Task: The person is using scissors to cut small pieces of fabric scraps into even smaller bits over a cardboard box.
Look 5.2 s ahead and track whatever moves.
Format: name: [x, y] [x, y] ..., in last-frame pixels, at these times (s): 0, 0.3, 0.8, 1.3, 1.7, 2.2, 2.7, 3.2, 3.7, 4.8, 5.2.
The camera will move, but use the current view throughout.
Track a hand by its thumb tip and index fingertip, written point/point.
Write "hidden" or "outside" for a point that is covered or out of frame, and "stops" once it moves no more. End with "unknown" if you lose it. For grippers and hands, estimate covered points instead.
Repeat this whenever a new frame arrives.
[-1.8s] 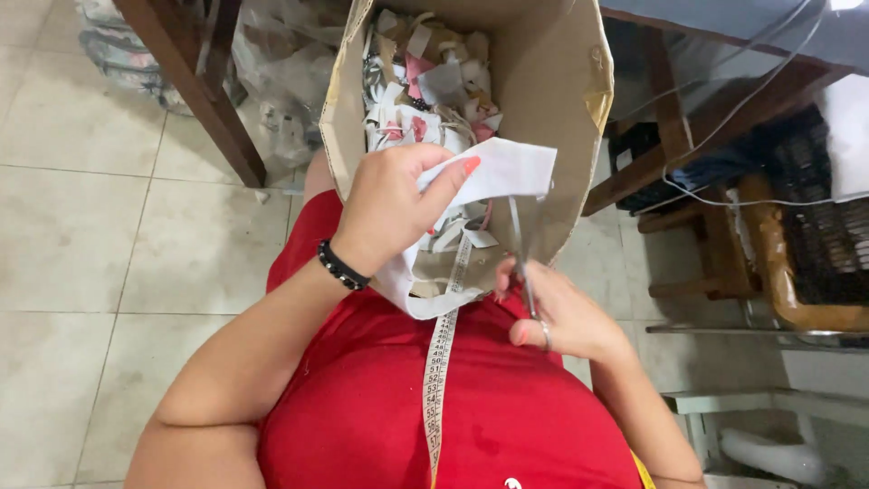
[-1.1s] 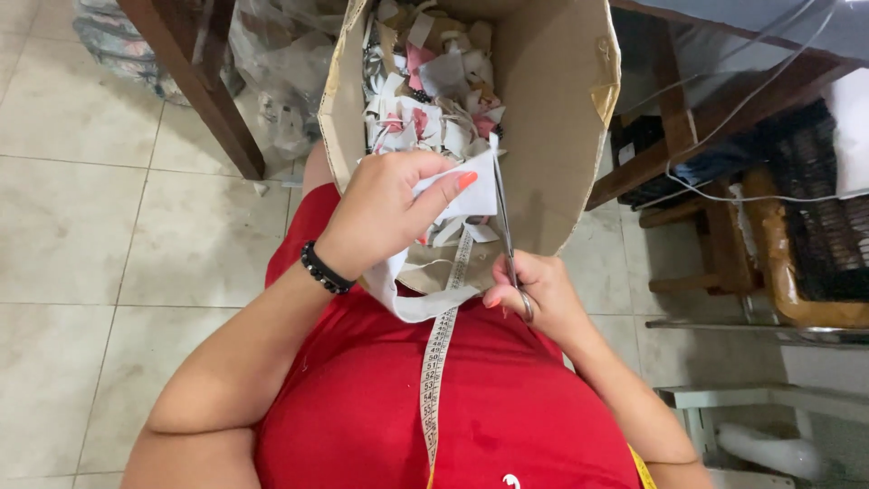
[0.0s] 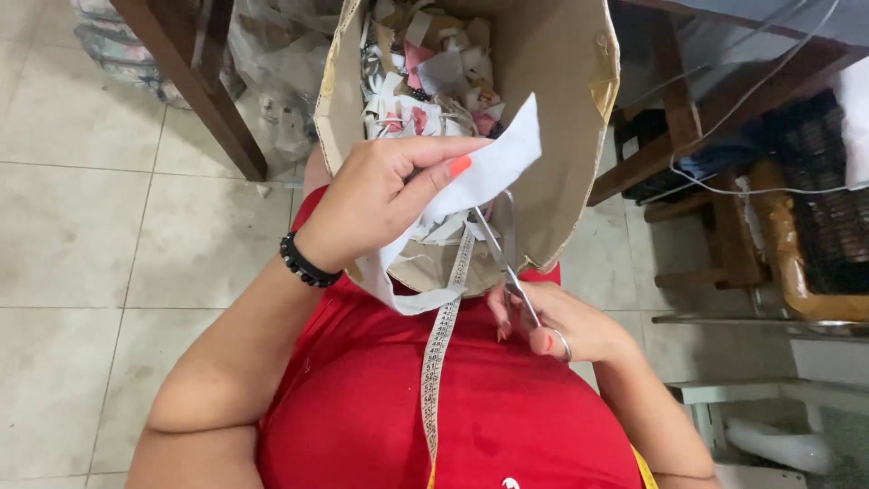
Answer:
metal scissors: [508, 268] [531, 238] [533, 237] [511, 240] [585, 194] [543, 245] [517, 232] [618, 190] [521, 255] [546, 243] [510, 235]
white fabric scrap with yellow stain: [464, 183] [470, 199] [458, 179] [460, 208] [470, 245] [467, 172] [483, 188] [480, 222] [493, 179] [476, 162] [482, 183]
left hand: [455, 161]/[487, 151] [451, 184]/[478, 175] [444, 159]/[467, 153] [476, 182]/[479, 173] [501, 246]/[497, 214] [465, 167]/[483, 166] [466, 180]/[486, 181] [486, 232]/[487, 226] [477, 170]/[495, 174] [463, 167]/[477, 176] [473, 185]/[482, 196]
right hand: [543, 347]/[499, 317] [518, 329]/[520, 293] [523, 317]/[519, 293] [492, 312]/[509, 293] [518, 240]/[531, 237] [550, 325]/[515, 276] [494, 306]/[514, 289] [539, 230]/[546, 229] [509, 329]/[495, 281] [562, 319]/[510, 276] [488, 305]/[506, 291]

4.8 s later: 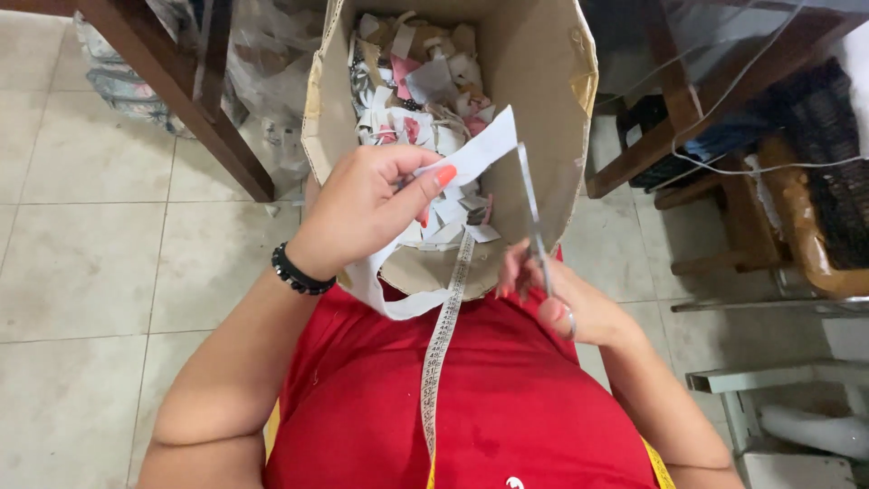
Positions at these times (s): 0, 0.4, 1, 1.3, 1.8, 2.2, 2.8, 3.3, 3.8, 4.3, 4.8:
metal scissors: [536, 242] [501, 237] [558, 164] [610, 165] [538, 245] [540, 212] [547, 208] [547, 272] [548, 232] [550, 223] [540, 217]
white fabric scrap with yellow stain: [455, 170] [464, 189] [475, 210] [500, 198] [516, 54] [546, 61] [547, 95] [550, 108] [537, 132] [534, 174] [515, 206]
left hand: [442, 175]/[457, 183] [454, 192]/[466, 202] [488, 171]/[477, 125] [465, 242]/[487, 219] [443, 98]/[516, 1] [453, 96]/outside [468, 149]/[545, 63] [469, 179]/[552, 72] [464, 182]/[548, 81] [480, 212]/[557, 118] [477, 242]/[539, 114]
right hand: [555, 317]/[506, 277] [483, 308]/[502, 293] [491, 208]/[500, 214] [537, 182]/[550, 184] [571, 339]/[526, 299] [511, 301]/[524, 262] [534, 309]/[527, 262] [535, 312]/[534, 275] [563, 326]/[535, 287] [555, 317]/[529, 278] [531, 308]/[538, 273]

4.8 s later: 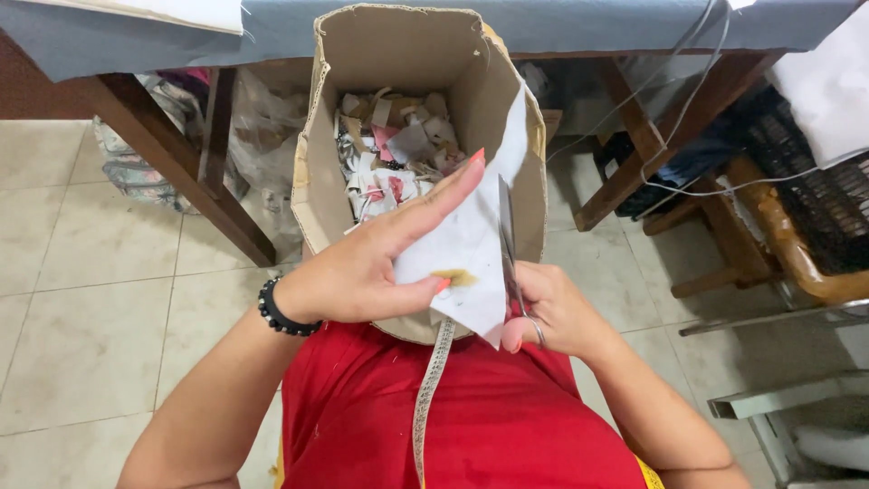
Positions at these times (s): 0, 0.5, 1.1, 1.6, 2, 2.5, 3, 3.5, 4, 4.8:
metal scissors: [508, 253] [499, 249] [500, 274] [499, 260] [505, 263] [513, 261] [503, 280] [503, 291] [500, 274] [529, 269]
white fabric scrap with yellow stain: [468, 244] [456, 267] [462, 264] [457, 237] [464, 248] [447, 262] [439, 251] [435, 271] [423, 281] [405, 269]
left hand: [442, 279]/[475, 168] [428, 286]/[445, 242] [474, 282]/[489, 261] [459, 255]/[460, 270] [464, 267]/[467, 268] [443, 254]/[441, 269] [425, 249]/[452, 238] [430, 269]/[464, 236] [420, 282]/[457, 253] [390, 273]/[425, 246]
right hand: [507, 337]/[516, 305] [494, 338]/[516, 315] [504, 360]/[512, 331] [503, 352]/[510, 322] [509, 356]/[512, 326] [509, 352]/[517, 322] [543, 363]/[514, 338] [512, 367]/[496, 328] [489, 339]/[519, 322] [544, 332]/[511, 312]

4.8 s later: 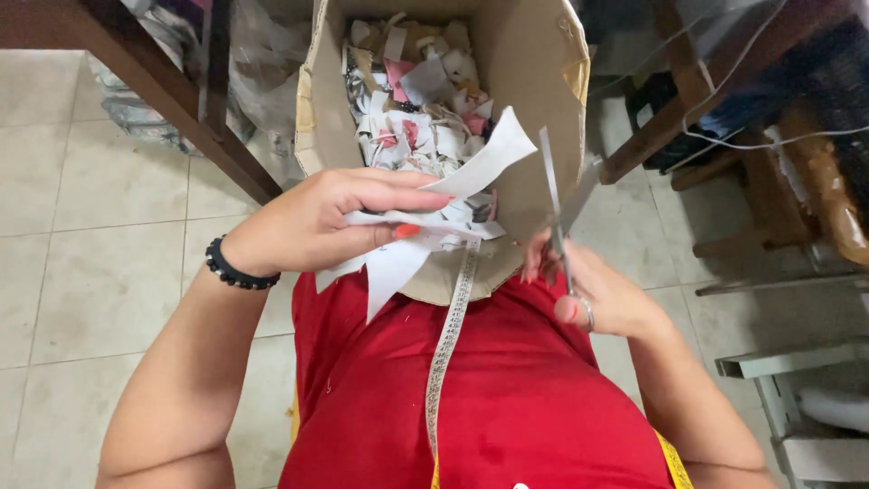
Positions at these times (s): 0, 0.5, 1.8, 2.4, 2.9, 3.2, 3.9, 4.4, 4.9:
metal scissors: [559, 234] [511, 229] [618, 172] [587, 203] [511, 223] [500, 247] [523, 225] [492, 255] [499, 220]
white fabric scrap with yellow stain: [421, 231] [423, 239] [467, 243] [426, 197] [435, 193] [439, 191] [456, 190] [467, 113] [475, 131]
left hand: [404, 235]/[445, 205] [406, 235]/[446, 225] [450, 266]/[471, 269] [413, 205]/[429, 186] [419, 198]/[432, 184] [422, 199]/[432, 193] [444, 188]/[456, 182] [440, 93]/[428, 76] [435, 109]/[440, 108]
right hand: [573, 306]/[534, 277] [501, 306]/[529, 285] [534, 218]/[541, 222] [569, 282]/[544, 242] [491, 297]/[513, 278] [511, 334]/[488, 288] [517, 300]/[498, 277] [488, 326]/[479, 282] [478, 301]/[506, 280]

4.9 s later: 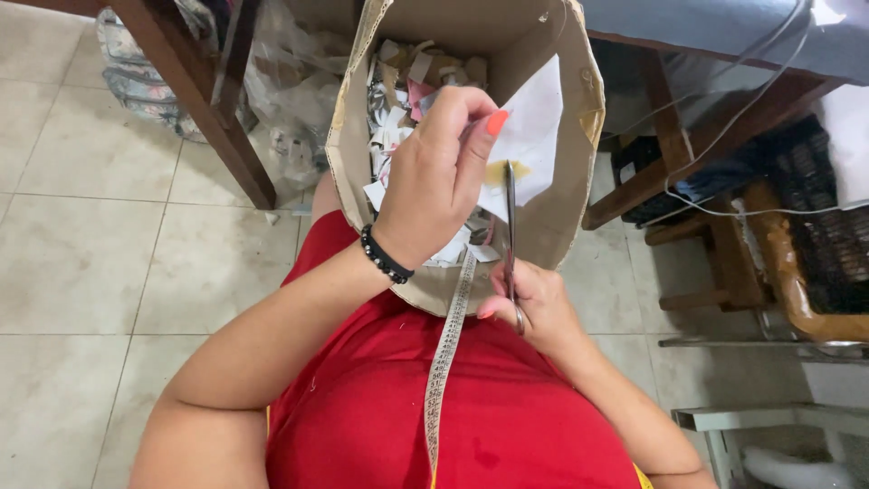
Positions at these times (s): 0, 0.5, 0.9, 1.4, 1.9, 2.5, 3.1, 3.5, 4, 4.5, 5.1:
metal scissors: [511, 238] [515, 231] [517, 233] [511, 242] [521, 312] [566, 261] [521, 269] [526, 280] [528, 273] [526, 256] [528, 279]
white fabric scrap with yellow stain: [521, 147] [531, 187] [519, 215] [496, 220] [500, 249] [471, 197] [474, 248] [460, 231] [472, 248] [463, 244] [467, 211]
left hand: [492, 121]/[491, 122] [498, 151]/[494, 153] [515, 196]/[498, 182] [489, 217]/[495, 229] [516, 270]/[532, 245] [468, 230]/[464, 225] [465, 261]/[467, 259] [463, 237]/[484, 235] [467, 260]/[491, 248] [435, 268]/[450, 264] [454, 232]/[468, 228]
right hand: [483, 311]/[509, 296] [486, 317]/[500, 291] [497, 317]/[511, 292] [492, 322]/[504, 298] [510, 352]/[503, 325] [553, 348]/[535, 298] [526, 368]/[526, 322] [551, 378]/[537, 339] [536, 363]/[525, 320] [511, 331]/[530, 310] [533, 354]/[520, 310]

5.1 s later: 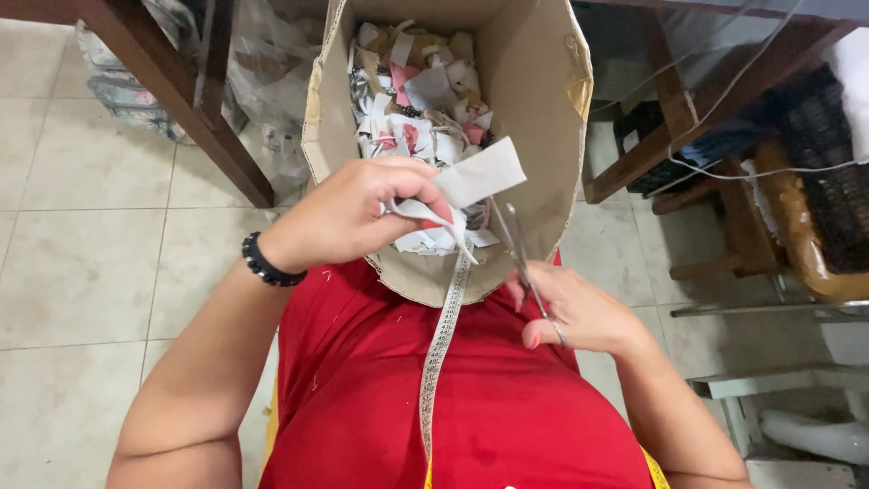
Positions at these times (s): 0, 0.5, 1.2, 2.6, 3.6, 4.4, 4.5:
metal scissors: [521, 265] [506, 238] [487, 257] [620, 226] [633, 207] [560, 237] [554, 232]
white fabric scrap with yellow stain: [448, 201] [454, 216] [483, 144] hidden hidden hidden hidden
frayed white fabric scrap: hidden hidden hidden hidden hidden [497, 195] [476, 209]
left hand: [436, 225]/[450, 220] [443, 226]/[458, 222] [462, 153]/[447, 147] [443, 160]/[445, 165] [463, 159]/[469, 157] [495, 183]/[572, 153] [482, 202]/[565, 171]
right hand: [529, 342]/[516, 297] [494, 315]/[517, 299] [494, 334]/[473, 298] [624, 272]/[571, 257] [636, 254]/[578, 250] [554, 321]/[585, 265] [554, 322]/[595, 266]

